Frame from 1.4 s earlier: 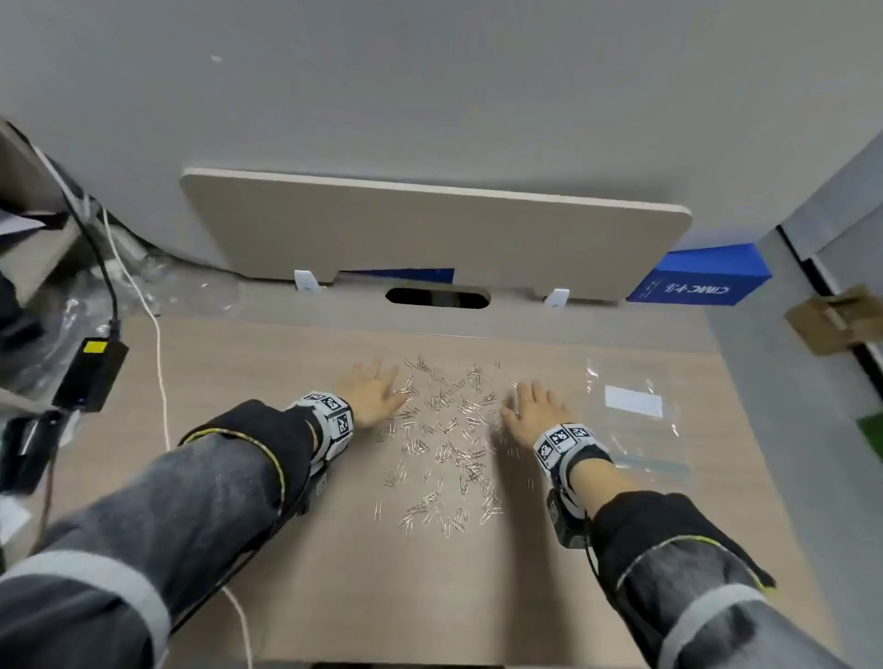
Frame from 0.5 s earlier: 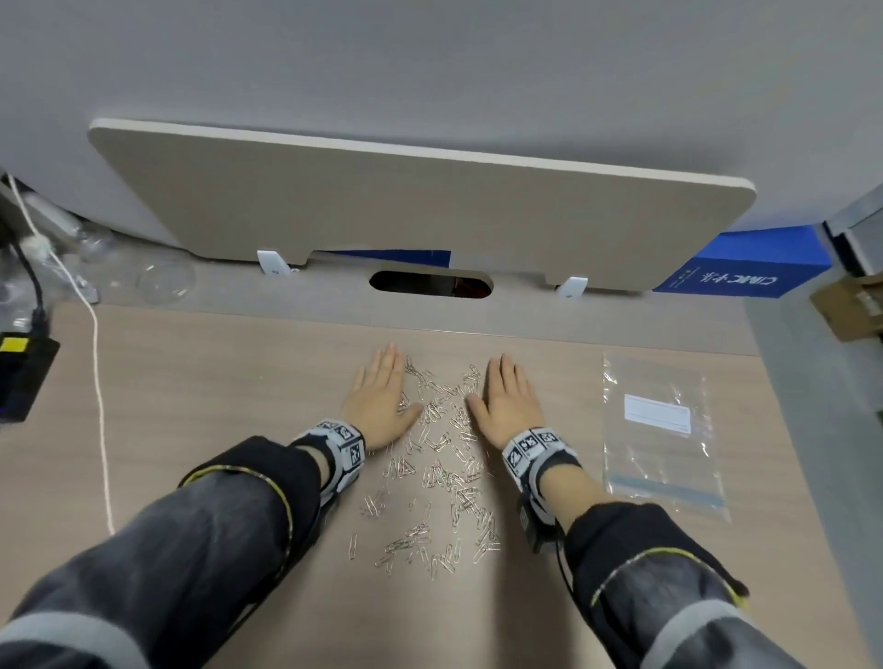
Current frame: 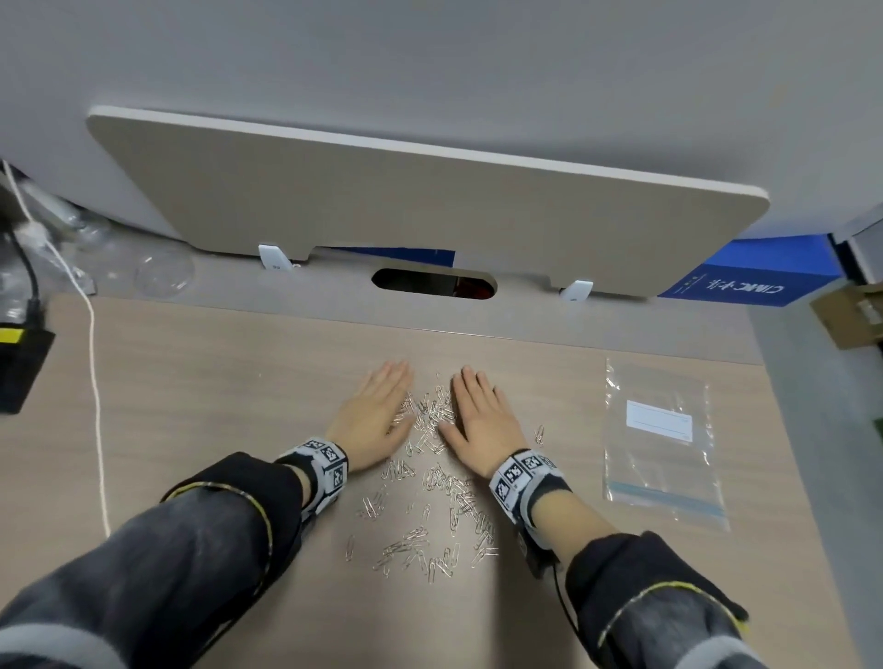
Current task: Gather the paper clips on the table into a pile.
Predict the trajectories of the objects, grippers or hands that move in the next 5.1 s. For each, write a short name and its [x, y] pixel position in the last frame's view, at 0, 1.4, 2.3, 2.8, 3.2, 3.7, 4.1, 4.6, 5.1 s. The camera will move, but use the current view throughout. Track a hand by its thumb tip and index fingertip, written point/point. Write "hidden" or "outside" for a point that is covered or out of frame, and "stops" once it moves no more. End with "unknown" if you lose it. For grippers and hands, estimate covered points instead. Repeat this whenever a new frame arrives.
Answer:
silver paper clips: [433, 476] [443, 472] [436, 487] [439, 473] [435, 466] [440, 460] [438, 446] [442, 448] [432, 448]
left hand: [416, 416]/[411, 367] [368, 479]/[374, 465] [363, 536]/[377, 556] [401, 539]/[418, 538] [379, 563]/[398, 571] [396, 535]/[412, 538] [401, 481]/[417, 471] [418, 482]/[411, 423] [421, 445]/[415, 393]
right hand: [439, 420]/[457, 374] [542, 502]/[542, 477] [516, 551]/[497, 545] [473, 552]/[445, 550] [443, 555]/[411, 557] [487, 557]/[459, 570] [484, 490]/[461, 491] [453, 487]/[485, 441] [440, 436]/[465, 388]

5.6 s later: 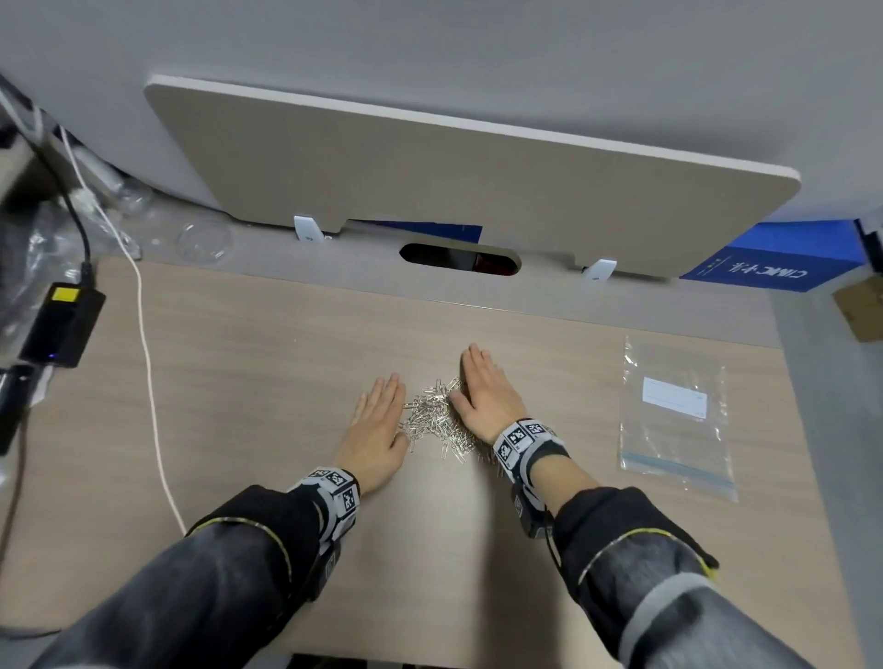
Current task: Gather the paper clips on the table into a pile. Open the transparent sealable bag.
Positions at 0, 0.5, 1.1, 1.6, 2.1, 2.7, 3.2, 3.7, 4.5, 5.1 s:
silver paper clips: [435, 418] [463, 424] [441, 428] [463, 434] stops
transparent sealable bag: [676, 417] [676, 417] [676, 417] [676, 417] [676, 417] [676, 417] [676, 417] [676, 419] [586, 305] [504, 221]
left hand: [400, 431]/[400, 381] [436, 433]/[434, 380] [419, 450]/[418, 390] [394, 437]/[398, 410] [394, 469]/[409, 475] [415, 497]/[429, 506] [460, 457]/[471, 467] [541, 459]/[550, 473] [591, 347]/[586, 321] [441, 272]/[425, 290]
right hand: [453, 391]/[468, 351] [491, 437]/[516, 402] [460, 410]/[476, 372] [534, 445]/[530, 431] [527, 487]/[505, 498] [492, 502]/[463, 514] [620, 463]/[607, 457] [683, 482]/[675, 460] [624, 353]/[602, 335] [455, 267]/[447, 265]

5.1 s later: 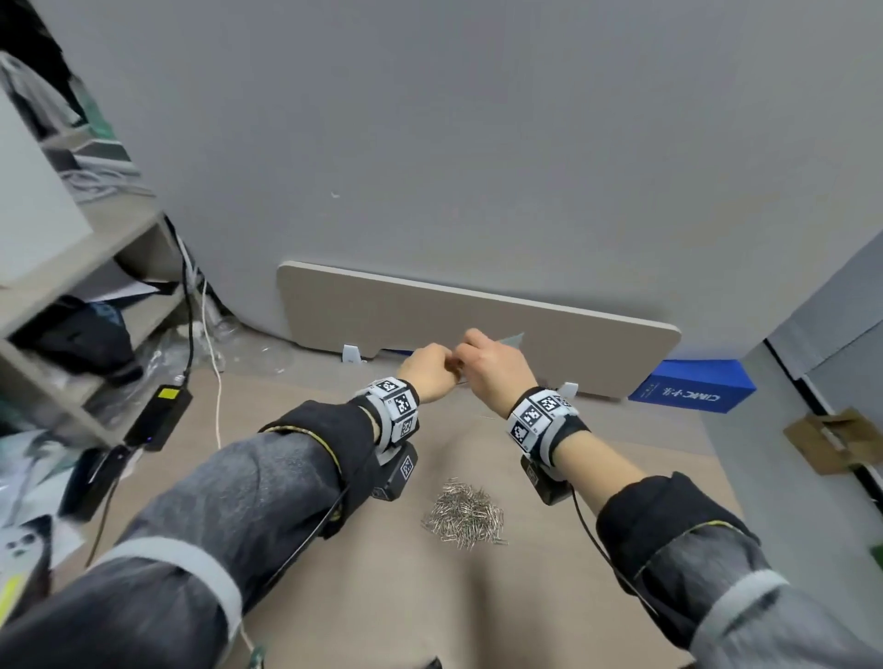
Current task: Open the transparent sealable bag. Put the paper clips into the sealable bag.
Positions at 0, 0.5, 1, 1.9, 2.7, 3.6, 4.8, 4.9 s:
transparent sealable bag: [497, 348] [452, 361] [383, 379] [392, 479] [382, 488] stops
left hand: [461, 374]/[452, 384] [416, 371]/[425, 369] [351, 371]/[358, 357] [397, 473]/[393, 473] [391, 485]/[390, 503] [402, 485]/[393, 498] [391, 501]/[385, 509] [391, 503]/[381, 511]
right hand: [470, 370]/[466, 368] [450, 396]/[441, 395] [406, 422]/[398, 419] [433, 486]/[422, 466] [459, 519]/[485, 495] [473, 511]/[481, 508] [477, 497]/[484, 486] [465, 502]/[480, 484]

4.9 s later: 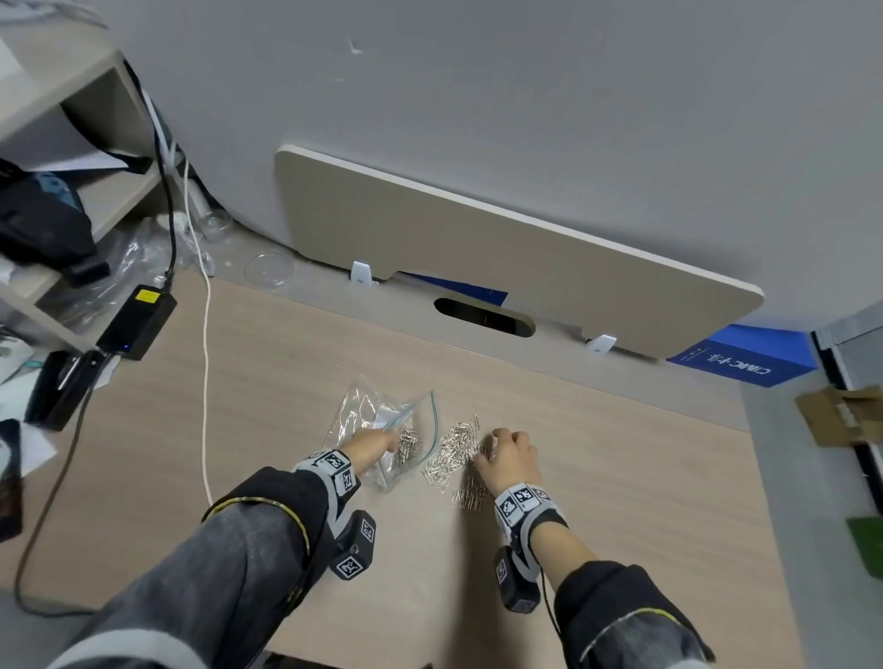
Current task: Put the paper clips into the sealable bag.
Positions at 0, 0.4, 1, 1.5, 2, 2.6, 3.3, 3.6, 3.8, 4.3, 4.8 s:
silver paper clips: [458, 461] [499, 461] [468, 469] [465, 469] [493, 458] [479, 471] [469, 470] [469, 471] [473, 474] [468, 466] [495, 465]
left hand: [395, 448]/[383, 451] [389, 455]/[378, 465] [387, 460]/[381, 454] [387, 446]/[387, 451] [383, 432]/[385, 432] [389, 445]/[391, 445] [397, 444]/[390, 441] [396, 444]/[395, 444] stops
right hand: [476, 456]/[494, 437] [438, 458]/[450, 437] [480, 456]/[486, 452] [447, 409]/[437, 408] [425, 485]/[415, 437] [501, 460]/[509, 438] [476, 472]/[477, 455] [492, 469]/[482, 462] [495, 471]/[490, 465] [431, 431]/[431, 426] [485, 433]/[475, 437]

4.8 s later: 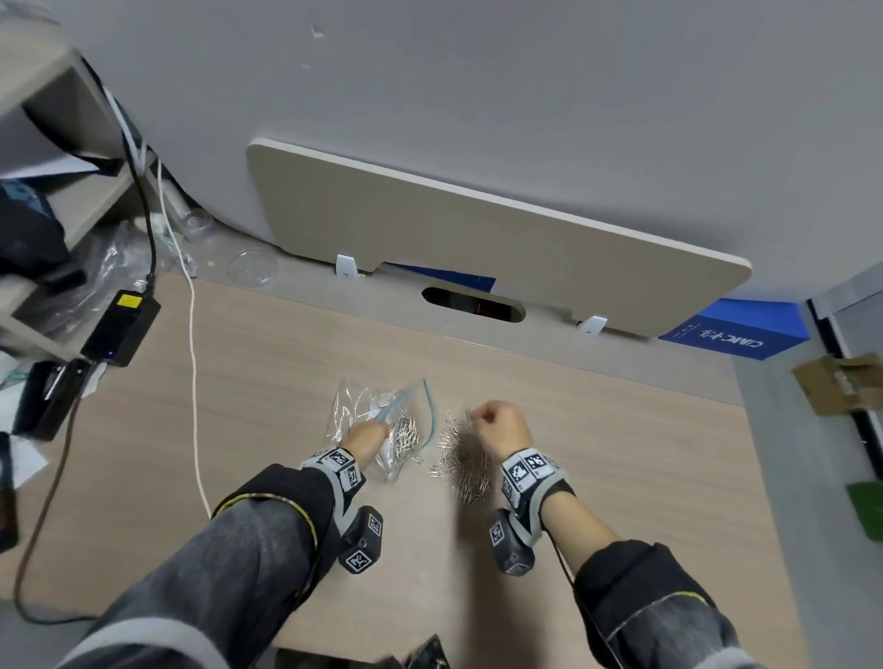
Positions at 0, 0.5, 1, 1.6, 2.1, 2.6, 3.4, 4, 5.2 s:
silver paper clips: [465, 459] [465, 459] [465, 459] [486, 446] [486, 446] [482, 444] [478, 434] [474, 443] [480, 433]
transparent sealable bag: [384, 426] [376, 422] [376, 423] [386, 429] [399, 438] stops
left hand: [382, 439]/[385, 433] [370, 433]/[382, 413] [372, 435]/[384, 410] [392, 448]/[378, 455] [415, 440]/[413, 458] [414, 452]/[412, 459] [413, 455]/[410, 459] [411, 455]/[410, 460] [404, 453]/[408, 459]
right hand: [477, 421]/[466, 425] [427, 460]/[410, 454] [420, 448]/[412, 431] [468, 483]/[455, 487] [481, 475]/[470, 480] [492, 465]/[478, 466] [481, 453]/[492, 446] [487, 439]/[489, 434] [474, 477]/[453, 479]

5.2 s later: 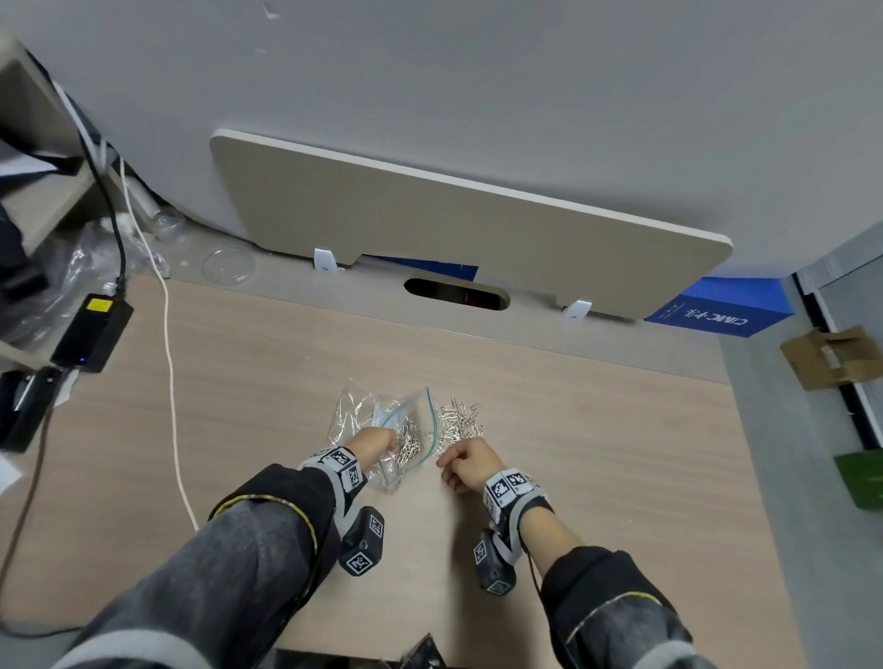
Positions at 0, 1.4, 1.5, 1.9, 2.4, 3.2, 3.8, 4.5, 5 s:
silver paper clips: [459, 423] [450, 429] [450, 428] [464, 435] [453, 441] [456, 433] [466, 420] stops
right hand: [462, 467]/[439, 470] [454, 446]/[452, 424] [459, 441]/[455, 428] [475, 432]/[480, 430] [427, 419]/[433, 417] [480, 425]/[463, 426] [449, 470]/[436, 428] [451, 481]/[444, 439] [449, 465]/[450, 423]

